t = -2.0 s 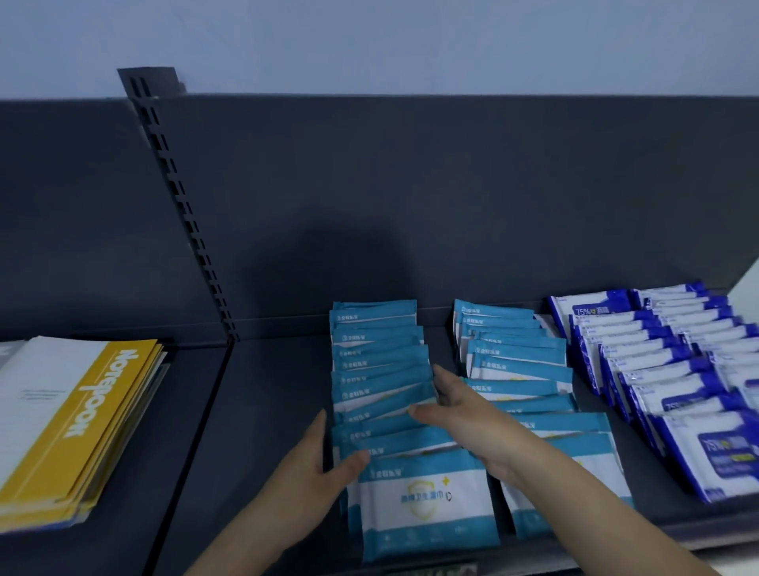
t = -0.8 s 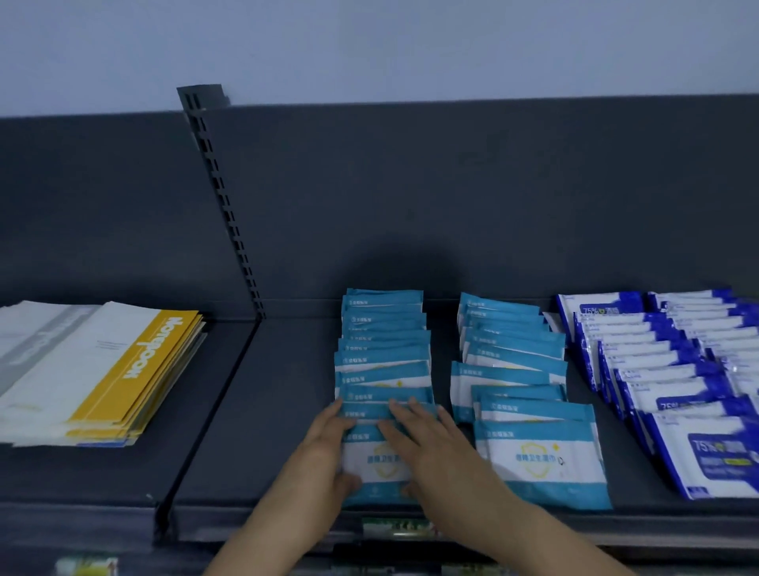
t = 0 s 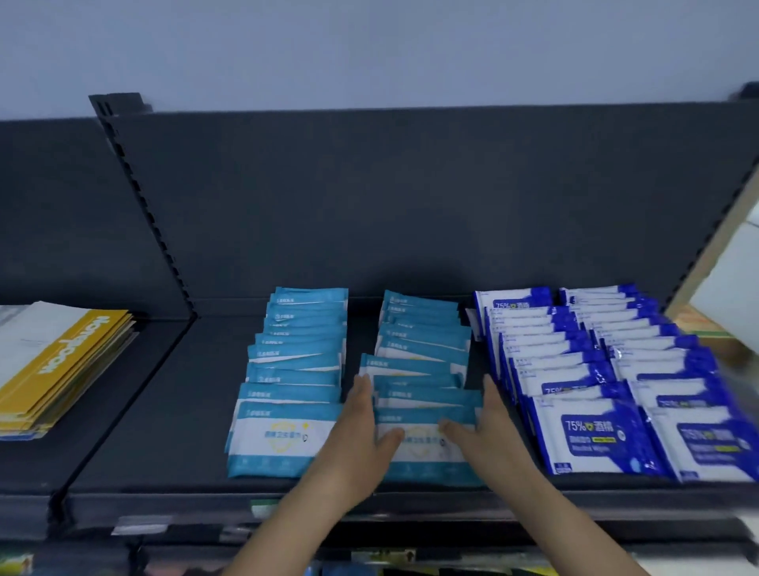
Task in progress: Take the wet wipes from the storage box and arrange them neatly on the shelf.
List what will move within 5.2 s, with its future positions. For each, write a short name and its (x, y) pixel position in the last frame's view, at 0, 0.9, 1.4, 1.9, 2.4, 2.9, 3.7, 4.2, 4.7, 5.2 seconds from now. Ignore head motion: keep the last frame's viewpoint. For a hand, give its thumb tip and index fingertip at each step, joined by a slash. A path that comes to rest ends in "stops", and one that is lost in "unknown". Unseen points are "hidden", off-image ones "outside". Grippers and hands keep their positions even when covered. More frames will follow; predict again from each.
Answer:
row of teal wet wipe packs: (422, 386) (423, 388) (424, 392) (421, 386) (420, 384) (415, 384) (412, 380) (410, 376) (411, 375) (399, 369)
row of blue alcohol wipe packs: (555, 374) (555, 374) (555, 374) (555, 374) (555, 374) (555, 374) (555, 374) (555, 374) (555, 374) (537, 374)
left hand: (407, 420)/(367, 363) (409, 361)/(370, 335) (406, 352)/(398, 332) (407, 337)/(396, 319) (399, 304)/(384, 295) (400, 353)/(385, 331) (415, 436)/(402, 384) (421, 439)/(405, 378) (417, 475)/(409, 408) (539, 422)/(528, 358)
right hand: (436, 420)/(479, 369) (446, 348)/(473, 330) (431, 312)/(453, 312) (415, 293)/(417, 304) (419, 274)/(430, 286) (448, 371)/(473, 346) (445, 444)/(448, 366) (437, 461)/(443, 387) (452, 441)/(471, 374) (606, 438)/(617, 390)

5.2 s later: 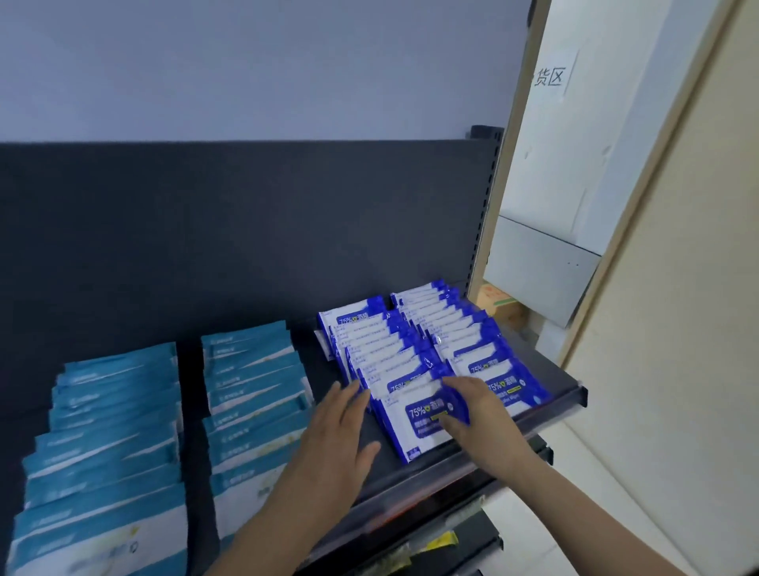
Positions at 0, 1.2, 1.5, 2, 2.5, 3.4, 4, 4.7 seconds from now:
row of blue alcohol wipe packs: (466, 342) (457, 359) (457, 363) (458, 365) (453, 366) (457, 360) (467, 346) (467, 346)
left hand: (384, 421)/(366, 366) (495, 351)/(463, 328) (477, 338)/(451, 316) (466, 327)/(442, 313) (452, 316)/(429, 304) (444, 318)/(442, 296) (426, 412)/(376, 367) (395, 425)/(352, 369)
right hand: (438, 413)/(440, 370) (504, 361)/(501, 328) (492, 339)/(496, 311) (483, 324)/(487, 308) (463, 312)/(460, 308) (475, 310)/(465, 290) (426, 396)/(421, 356) (420, 407)/(422, 354)

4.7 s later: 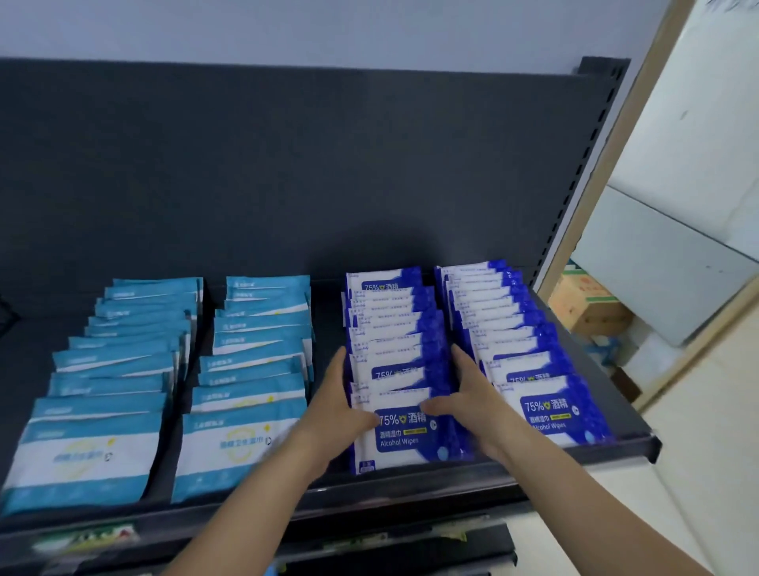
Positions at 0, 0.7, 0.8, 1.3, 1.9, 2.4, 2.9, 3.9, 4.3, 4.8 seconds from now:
left hand: (381, 418)/(352, 344) (381, 422)/(362, 341) (374, 408)/(355, 343) (388, 362)/(372, 338) (369, 300)/(360, 302) (369, 267)/(353, 289) (352, 279)/(353, 280) (354, 287)/(341, 272) (354, 297)/(353, 277) (372, 342)/(365, 314)
right hand: (415, 406)/(441, 345) (413, 422)/(423, 368) (414, 425)/(425, 380) (423, 323)/(424, 334) (420, 272)/(402, 295) (416, 255)/(401, 285) (404, 253)/(392, 276) (404, 279)/(399, 268) (406, 294)/(423, 280) (396, 317)/(417, 301)

